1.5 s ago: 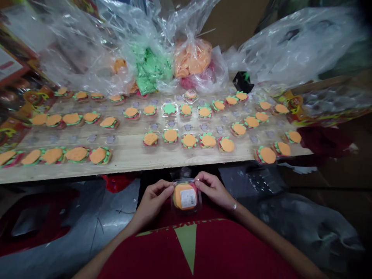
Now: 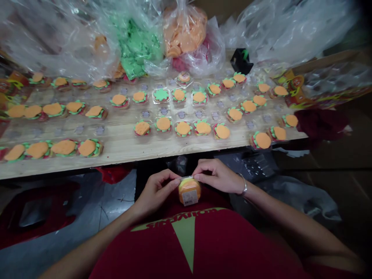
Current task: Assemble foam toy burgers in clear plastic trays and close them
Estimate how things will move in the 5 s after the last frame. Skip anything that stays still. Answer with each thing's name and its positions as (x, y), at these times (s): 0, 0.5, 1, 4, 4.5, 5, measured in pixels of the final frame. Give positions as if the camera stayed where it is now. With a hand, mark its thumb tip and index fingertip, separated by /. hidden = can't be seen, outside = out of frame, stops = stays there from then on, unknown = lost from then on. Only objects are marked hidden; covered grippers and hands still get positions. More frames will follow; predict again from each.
foam burger in labelled clear clamshell: (189, 191) (194, 195) (194, 184) hidden (191, 63) (175, 66)
black tape dispenser: (242, 60) (242, 60) (242, 60) (242, 60) (238, 59) (234, 57)
left hand: (180, 181)/(183, 184) (185, 185)/(186, 188) (184, 178)/(186, 177) unknown
right hand: (196, 177)/(195, 181) (188, 183)/(190, 186) (197, 171)/(193, 174) (248, 58)/(249, 62) unknown

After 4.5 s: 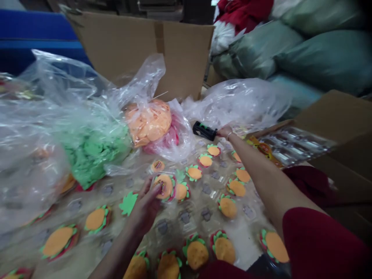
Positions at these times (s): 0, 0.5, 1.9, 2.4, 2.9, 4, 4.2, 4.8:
foam burger in labelled clear clamshell: (164, 187) (147, 191) (92, 278) outside hidden outside stops
orange foam disc: hidden hidden hidden hidden hidden (1, 162) (22, 205) (117, 244)
left hand: (161, 184)/(160, 174) (141, 187)/(144, 179) outside/(80, 265) outside (78, 236)/(76, 248) outside (6, 209)/(12, 207) (116, 240)/(119, 228)

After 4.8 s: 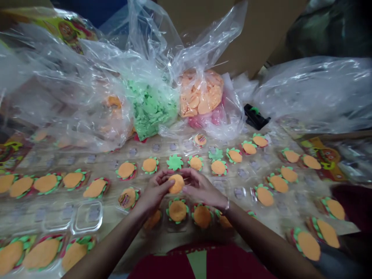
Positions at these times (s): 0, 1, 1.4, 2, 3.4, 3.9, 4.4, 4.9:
foam burger with lettuce in clear clamshell: (175, 162) (175, 162) (171, 163) (170, 162) outside (131, 266) stops
orange foam disc: (176, 184) (175, 163) (173, 161) (182, 159) outside (131, 262) (128, 264) (128, 264)
left hand: (177, 181)/(173, 174) (167, 155)/(164, 160) (166, 154)/(164, 155) (169, 153)/(169, 155) outside/(118, 274) outside/(100, 267) outside outside
right hand: (182, 190)/(178, 174) (184, 165)/(184, 167) (186, 163)/(184, 160) (185, 161)/(187, 159) unknown

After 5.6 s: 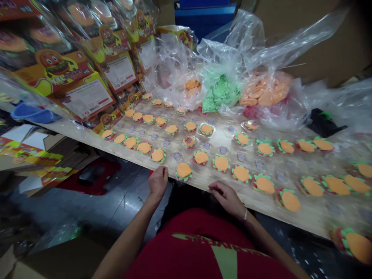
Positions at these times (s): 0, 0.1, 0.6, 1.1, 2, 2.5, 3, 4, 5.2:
foam burger with lettuce in clear clamshell: (184, 172) (184, 172) (184, 172) (186, 176) (190, 177) (194, 186) (199, 203) (204, 201) (217, 207)
orange foam disc: (184, 170) (184, 170) (184, 170) (186, 172) (189, 176) (194, 186) hidden hidden hidden
left hand: (167, 171)/(167, 171) (164, 177)/(165, 176) (162, 191)/(160, 195) (181, 177)/(179, 178) (185, 176)/(183, 171) (190, 182)/(188, 175) (191, 212)/(194, 191) (198, 190)/(198, 188) (216, 191)/(214, 192)
right hand: (213, 190)/(209, 190) (213, 190)/(209, 190) (207, 184)/(204, 185) (196, 180)/(193, 174) (198, 186)/(190, 179) (201, 181)/(200, 170) (213, 204)/(210, 199) (214, 192)/(210, 191) (225, 194)/(225, 197)

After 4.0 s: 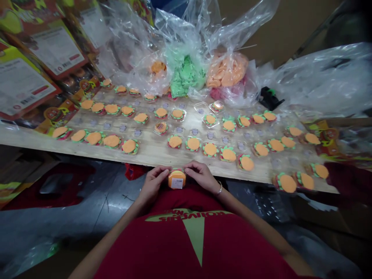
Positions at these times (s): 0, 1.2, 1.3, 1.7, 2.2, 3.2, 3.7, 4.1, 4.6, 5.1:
foam burger with lettuce in clear clamshell: (177, 180) (188, 182) (189, 182) (190, 185) (188, 176) (196, 187) (199, 185) (192, 179) (197, 179) (197, 183)
left hand: (170, 171)/(171, 170) (186, 168)/(185, 170) (187, 171)/(187, 173) (184, 175)/(182, 175) (183, 170)/(182, 169) (188, 177)/(190, 178) (190, 179)/(193, 179) (190, 168)/(190, 169) (190, 171)/(187, 175) (190, 175)/(187, 179)
right hand: (185, 170)/(183, 170) (194, 169)/(195, 172) (194, 171)/(194, 173) (193, 173)/(191, 176) (191, 169)/(193, 173) (196, 175)/(196, 177) (201, 174)/(202, 177) (196, 166)/(197, 170) (199, 166)/(199, 168) (200, 174)/(200, 176)

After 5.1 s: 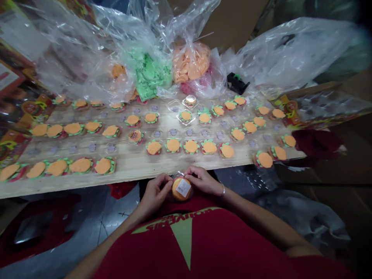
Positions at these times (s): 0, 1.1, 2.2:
foam burger with lettuce in clear clamshell: (182, 188) (187, 180) (186, 153)
left hand: (173, 182)/(171, 187) (183, 175)/(180, 178) (184, 143)/(184, 144)
right hand: (183, 178)/(185, 179) (191, 175)/(191, 177) (196, 151)/(194, 147)

